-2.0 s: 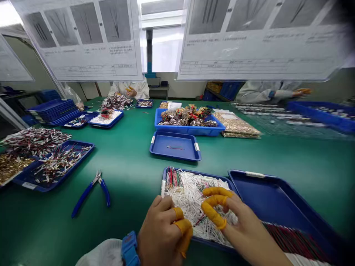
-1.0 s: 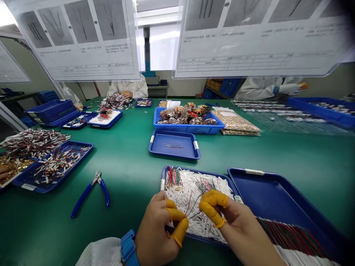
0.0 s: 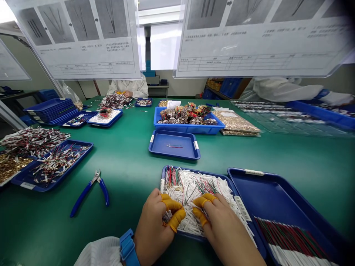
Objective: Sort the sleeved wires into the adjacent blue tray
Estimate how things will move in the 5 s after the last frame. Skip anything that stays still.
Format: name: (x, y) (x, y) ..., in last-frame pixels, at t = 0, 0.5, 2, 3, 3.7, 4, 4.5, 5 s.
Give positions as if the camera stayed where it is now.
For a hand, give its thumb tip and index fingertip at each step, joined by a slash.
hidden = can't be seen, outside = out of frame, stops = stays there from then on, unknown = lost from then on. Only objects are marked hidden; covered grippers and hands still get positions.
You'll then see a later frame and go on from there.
red, green and black wire set: (186, 198) (192, 204) (194, 207) (193, 206) (193, 209) (194, 207) (186, 195) (199, 210)
small bunch of white sleeves: hidden (212, 190) (207, 191) (209, 195) (197, 204) (191, 211) hidden hidden
left hand: (182, 210)/(183, 212) (183, 214)/(186, 217) (185, 220)/(188, 224) (185, 214)/(189, 216) (186, 218)/(191, 221) (187, 218)/(192, 221) (176, 211)/(182, 214) (182, 217)/(188, 221)
right hand: (206, 213)/(194, 211) (204, 195)/(204, 187) (207, 196)/(202, 190) (205, 200)/(200, 192) (195, 209)/(190, 203) (191, 208)/(185, 199) (203, 217)/(194, 221) (208, 199)/(204, 193)

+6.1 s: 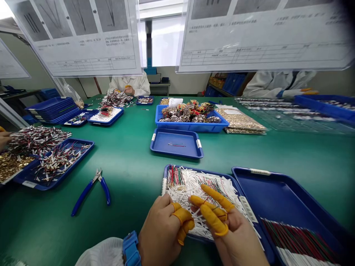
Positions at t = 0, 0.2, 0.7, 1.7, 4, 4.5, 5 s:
red, green and black wire set: (204, 206) (208, 208) (200, 212) (200, 216) hidden hidden hidden
left hand: (186, 220)/(190, 223) (198, 224)/(194, 222) (202, 226)/(196, 236) (189, 228)/(189, 245) (189, 215)/(197, 224) stops
right hand: (204, 205)/(206, 188) (201, 208)/(202, 193) (200, 223)/(194, 199) (190, 221)/(186, 202) unknown

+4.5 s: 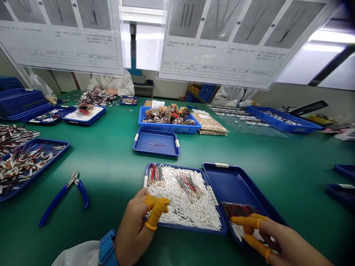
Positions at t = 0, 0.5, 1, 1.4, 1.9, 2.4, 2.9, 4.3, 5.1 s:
red, green and black wire set: hidden hidden (185, 186) (187, 186) (169, 191) (173, 195) (173, 197) (168, 187) (170, 189)
left hand: (163, 204)/(171, 213) (163, 204)/(170, 212) (167, 206)/(169, 213) (170, 208)/(171, 210) (163, 203)/(164, 210) (163, 206)/(165, 210) (164, 207)/(164, 219) (164, 201)/(163, 204) (165, 200)/(167, 202)

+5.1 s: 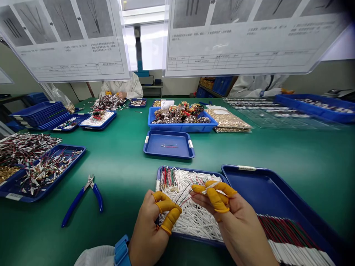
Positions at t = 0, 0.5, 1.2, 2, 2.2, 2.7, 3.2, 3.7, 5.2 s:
red, green and black wire set: (184, 197) (184, 197) (185, 203) (189, 205) (188, 205) (190, 206) (191, 208) (195, 210) (190, 203)
small bunch of white sleeves: (211, 186) (210, 188) (206, 192) (202, 193) (204, 194) (207, 197) (204, 198) (201, 213) hidden
left hand: (179, 210)/(181, 212) (180, 210)/(181, 212) (182, 215)/(183, 219) (184, 218)/(186, 223) (184, 217)/(186, 223) (185, 218)/(186, 224) (186, 221)/(188, 225) (186, 221)/(190, 221) (179, 223)/(183, 233)
right hand: (203, 196)/(206, 186) (203, 194)/(204, 186) (205, 195)/(202, 188) (204, 198)/(199, 192) (208, 197)/(202, 190) (214, 196)/(208, 189) (203, 201)/(197, 192) (189, 207)/(187, 185) (179, 213)/(180, 193)

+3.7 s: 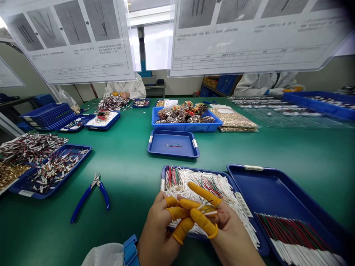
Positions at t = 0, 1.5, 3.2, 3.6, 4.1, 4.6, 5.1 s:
red, green and black wire set: (202, 209) (197, 202) hidden hidden hidden hidden hidden
red, green and black wire set: hidden hidden hidden hidden (206, 189) (202, 187) (193, 200)
left hand: (193, 220)/(197, 220) (186, 222)/(190, 232) (188, 218)/(190, 225) (187, 218)/(188, 224) (190, 218)/(192, 222) (191, 221)/(193, 218) (185, 212)/(188, 217)
right hand: (196, 205)/(193, 183) (187, 211)/(186, 192) unknown

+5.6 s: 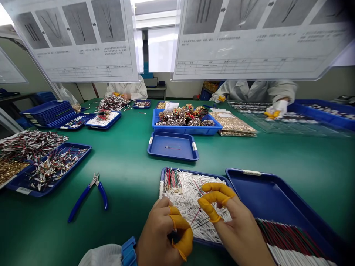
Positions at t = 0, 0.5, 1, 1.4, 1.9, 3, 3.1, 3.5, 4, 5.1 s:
red, green and black wire set: (197, 216) (197, 212) (194, 207) (185, 199) (188, 202) (192, 200) (192, 200) (194, 205) (194, 206) (201, 214)
small bunch of white sleeves: hidden hidden hidden hidden hidden (216, 193) (216, 193) (217, 193) (210, 197) (215, 202)
left hand: (188, 226)/(190, 243) (187, 224)/(188, 239) (185, 220)/(186, 232) (182, 212)/(181, 217) (184, 215)/(186, 215) (181, 212)/(184, 213) (181, 211)/(184, 212) (183, 214)/(186, 215) (184, 216)/(187, 217) (188, 223)/(192, 225)
right hand: (207, 200)/(204, 201) (208, 196)/(206, 198) (210, 199)/(208, 202) (210, 220)/(207, 225) (206, 212)/(195, 206) (212, 197)/(212, 189) (211, 199)/(210, 190) (213, 197)/(210, 188) (209, 199)/(201, 192) (206, 205)/(195, 191)

